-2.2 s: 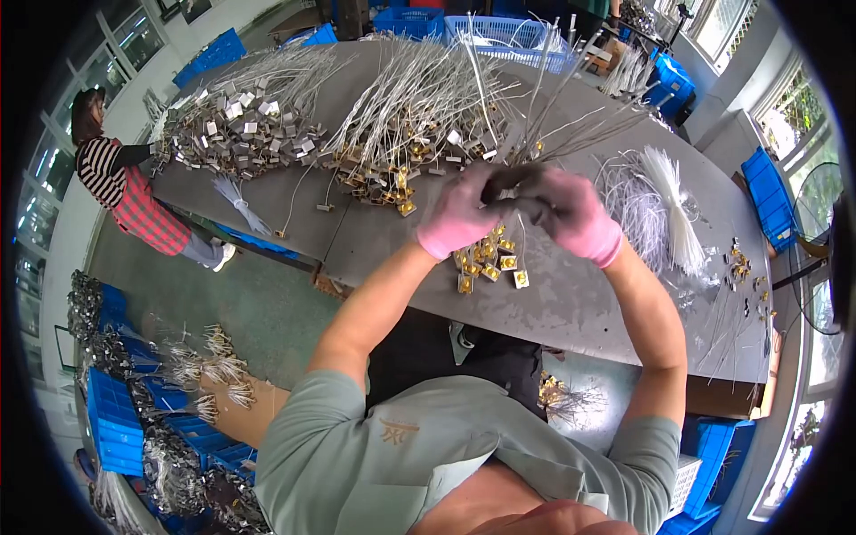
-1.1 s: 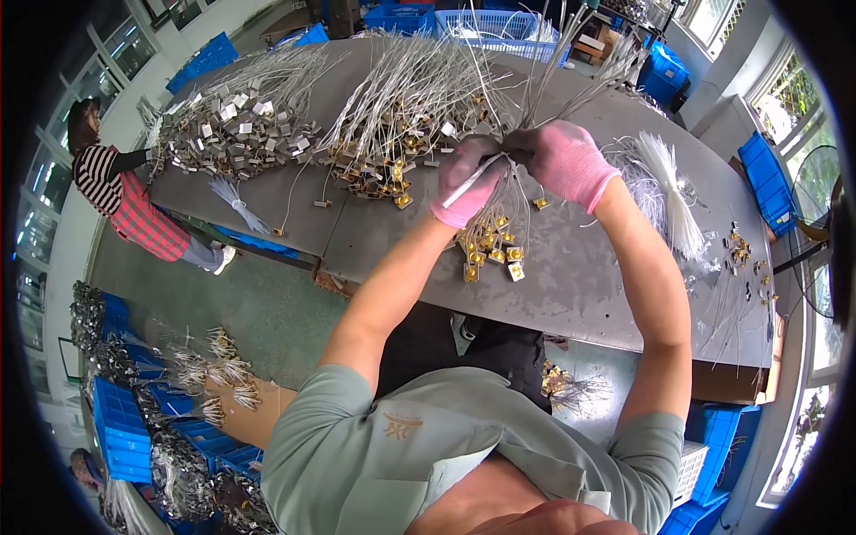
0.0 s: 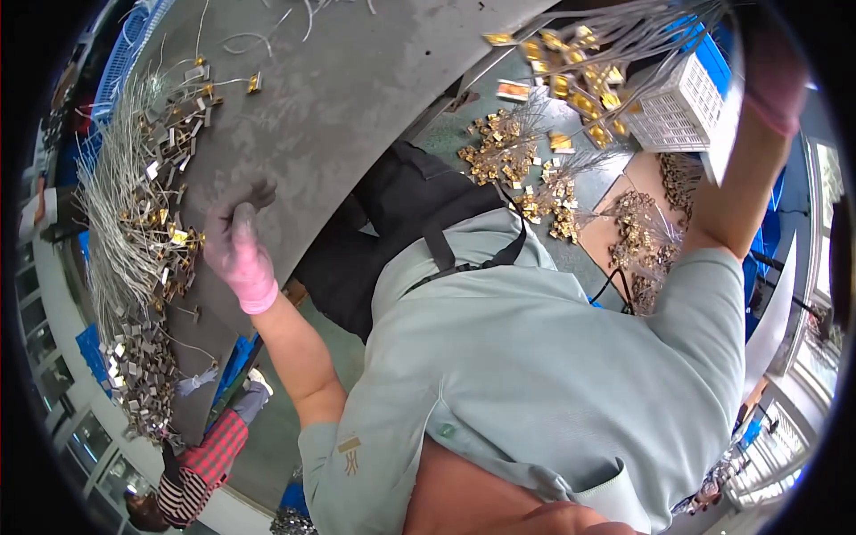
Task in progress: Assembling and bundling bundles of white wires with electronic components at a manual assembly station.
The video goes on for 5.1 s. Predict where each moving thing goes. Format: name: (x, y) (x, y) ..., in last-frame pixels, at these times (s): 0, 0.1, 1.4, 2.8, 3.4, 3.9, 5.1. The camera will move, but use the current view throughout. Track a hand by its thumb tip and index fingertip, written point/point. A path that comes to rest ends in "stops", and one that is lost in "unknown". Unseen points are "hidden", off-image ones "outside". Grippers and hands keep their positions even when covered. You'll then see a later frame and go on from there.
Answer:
bundle of wires with brass components: (633, 54) (649, 59) hidden hidden hidden hidden hidden
bunch of clear plastic sleeves: hidden hidden outside (321, 111) (310, 133) (278, 143) (257, 142)
left hand: (239, 211)/(243, 190) (252, 206)/(258, 189) (294, 220)/(295, 219) (323, 99)/(344, 92) (299, 127)/(315, 119) (277, 135)/(286, 120) (210, 165)/(225, 149)

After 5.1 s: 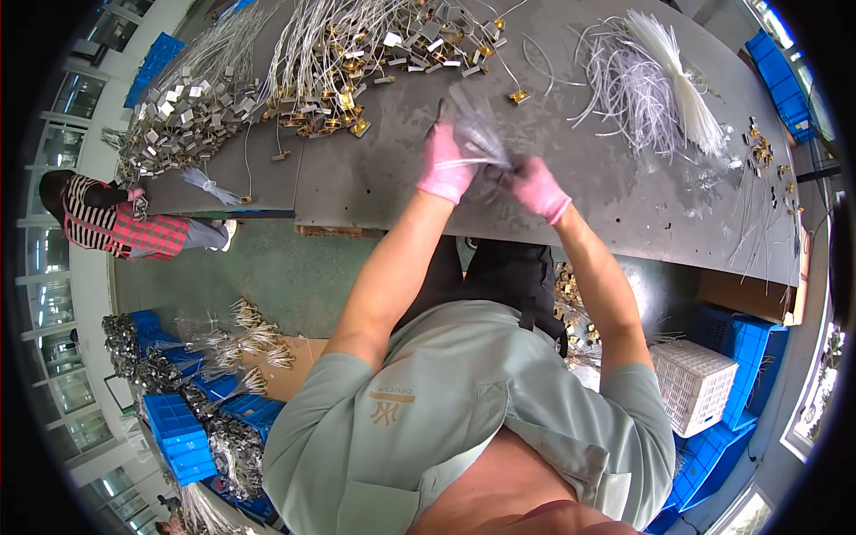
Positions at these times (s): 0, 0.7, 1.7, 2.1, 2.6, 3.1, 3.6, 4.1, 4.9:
bunch of clear plastic sleeves: (484, 139) (535, 179) (610, 75) (618, 67) (602, 61) (523, 77) (439, 136) (562, 131) (524, 163)
white wire with brass component: (495, 48) (488, 46) (446, 160) (477, 157) (474, 155) (477, 137) (466, 122) (517, 47) (517, 47)
left hand: (442, 106)/(461, 112) (511, 82)/(502, 78) (372, 275)/(384, 285) (378, 264)/(386, 275) (372, 263)/(380, 275) (400, 230)/(416, 231) (396, 182)/(433, 180) (489, 96)/(477, 63) (432, 133)/(427, 122)
right hand: (492, 179)/(488, 169) (565, 181)/(552, 165) (580, 70)/(574, 69) (593, 64)/(581, 64) (570, 67)/(562, 70) (499, 111)/(494, 115) (434, 166)/(439, 178) (558, 155)/(555, 146) (546, 164)/(546, 155)

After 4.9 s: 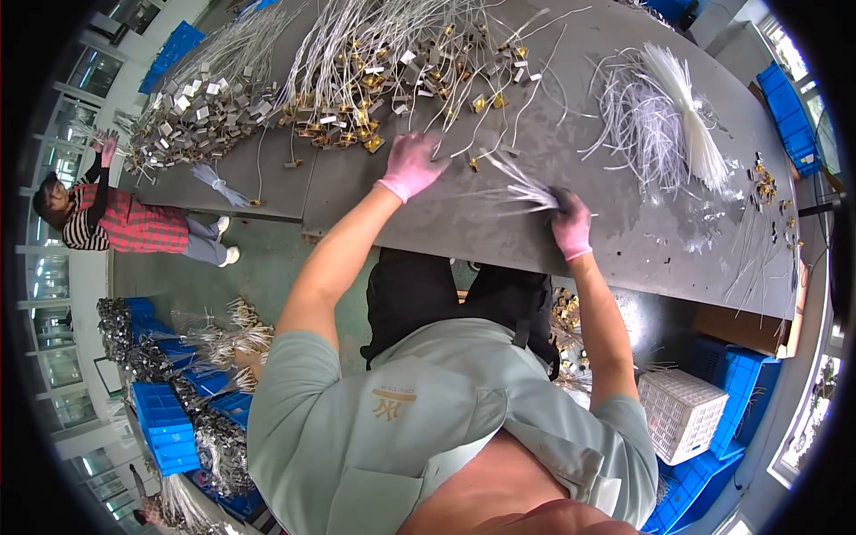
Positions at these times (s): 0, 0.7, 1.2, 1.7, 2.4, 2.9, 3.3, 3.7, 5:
bunch of clear plastic sleeves: (532, 193) (536, 142) (558, 135) (500, 174) (659, 124) (604, 120) (502, 146) (494, 143) (470, 123)
white wire with brass component: (413, 96) (413, 138) (458, 174) (494, 143) (496, 180) (483, 182) (504, 151) (506, 115) (553, 107)
left hand: (446, 156)/(442, 144) (376, 223)/(376, 227) (349, 277)/(356, 297) (439, 202)/(436, 231) (375, 263)/(370, 281) (379, 266)/(372, 285) (422, 232)/(417, 253) (469, 167)/(482, 183) (360, 311)/(370, 315)
right hand: (554, 195)/(554, 187) (524, 177)/(525, 179) (526, 157)/(524, 155) (470, 199)/(466, 194) (638, 116)/(625, 105) (575, 130)/(557, 126) (479, 174)/(475, 180) (479, 169)/(484, 188) (449, 141)/(438, 137)

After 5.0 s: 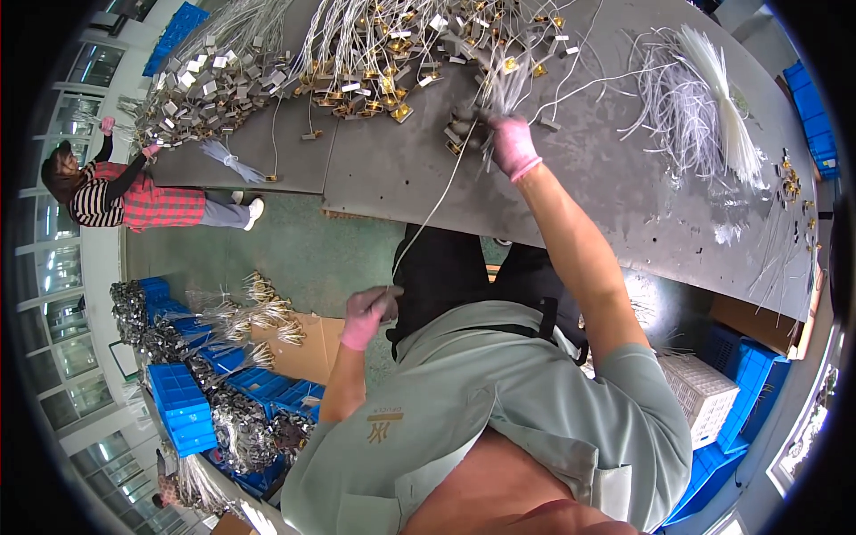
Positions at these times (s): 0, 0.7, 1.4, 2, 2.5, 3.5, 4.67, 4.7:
bunch of clear plastic sleeves: (506, 94) (601, 78) (487, 138) (585, 127) (566, 92) (515, 116) (619, 94) (628, 96)
white wire with brass component: (449, 183) (467, 168) (490, 141) (567, 79) hidden hidden hidden hidden
white wire with brass component: hidden hidden hidden (522, 82) (472, 177) (481, 158) (563, 88) (563, 88)
left hand: (388, 293)/(397, 296) (374, 291)/(382, 293) (419, 183)/(435, 184) (493, 123)/(492, 121) (384, 291)/(390, 296) (397, 262)/(406, 265) (492, 119)/(480, 107) (478, 114)/(468, 102)
right hand: (483, 112)/(470, 107) (562, 73)/(547, 67) (478, 173)/(478, 173) (548, 132)/(532, 132) (529, 98)/(522, 99) (490, 150)/(482, 150) (582, 103)/(572, 110) (593, 101)/(580, 106)

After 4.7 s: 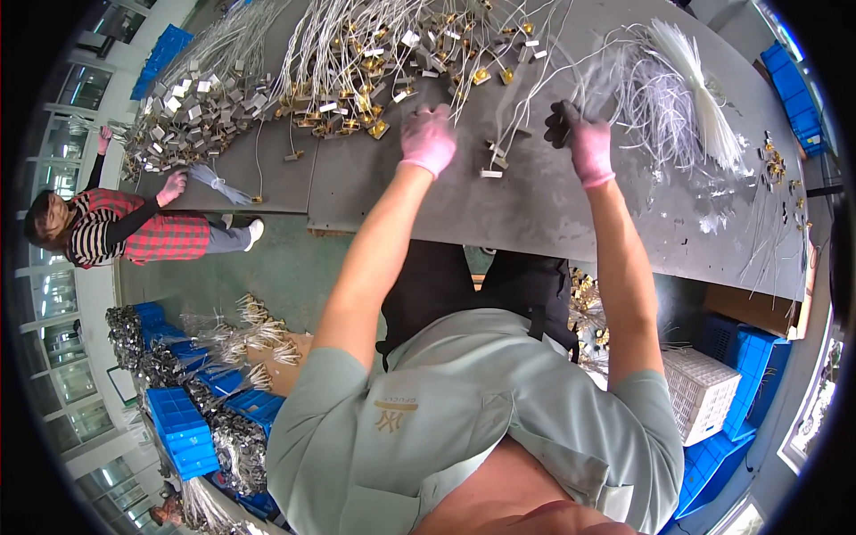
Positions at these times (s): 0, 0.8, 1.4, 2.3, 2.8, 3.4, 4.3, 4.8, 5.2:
bunch of clear plastic sleeves: (599, 94) (518, 89) (517, 78) (589, 103) (504, 142) (553, 82) (482, 122) (532, 122) (464, 137)
white wire with brass component: (468, 83) (426, 191) (420, 185) (509, 110) hidden hidden hidden hidden hidden
white wire with brass component: hidden hidden hidden (465, 80) (430, 124) (428, 183) (476, 141) (522, 101) hidden
white wire with brass component: hidden hidden hidden hidden hidden hidden hidden (467, 84) (432, 150)
left hand: (453, 124)/(443, 113) (364, 309)/(361, 325) (343, 304)/(342, 318) (444, 142)/(437, 131) (403, 201)/(402, 201) (360, 318)/(364, 320) (399, 208)/(410, 200) (439, 151)/(429, 139) (383, 272)/(381, 280)
right hand: (564, 102)/(552, 109) (473, 113)/(472, 99) (493, 91)/(482, 95) (559, 126)/(560, 132) (477, 169)/(463, 169) (508, 82)/(495, 82) (474, 163)/(475, 161) (501, 150)/(495, 163) (441, 149)/(432, 154)

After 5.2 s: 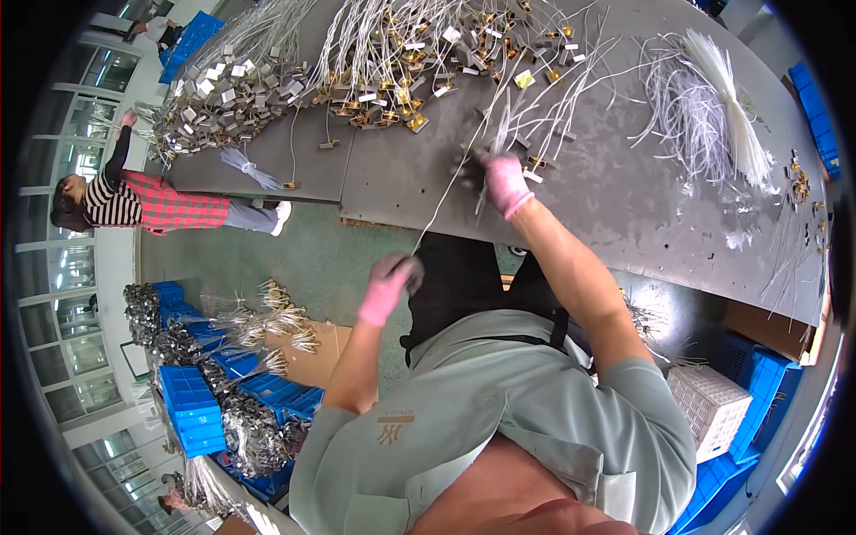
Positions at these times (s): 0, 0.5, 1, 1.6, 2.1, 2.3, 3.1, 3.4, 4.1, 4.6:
bunch of clear plastic sleeves: (502, 136) (532, 98) (542, 31) (592, 39) (608, 53) (610, 53) (647, 53) (614, 60) (523, 116) (503, 159)
white wire with brass component: (469, 147) (452, 183) (379, 204) (442, 176) (456, 174) (493, 185) (480, 176) (478, 177) (467, 221) (478, 221)
left hand: (413, 266)/(411, 275) (376, 323)/(375, 339) (354, 330)/(357, 344) (369, 307)/(365, 323) (373, 308)/(368, 324) (391, 300)/(383, 316) (382, 298)/(376, 316) (381, 298)/(377, 316) (430, 251)/(431, 250) (447, 271)/(447, 266)
right hand: (478, 147)/(469, 152) (498, 104)/(496, 106) (521, 63)/(520, 62) (549, 35)/(537, 32) (568, 49)/(552, 45) (574, 56)/(558, 56) (604, 52)/(588, 49) (568, 74)/(556, 78) (535, 145)/(533, 134) (522, 170)/(513, 169)

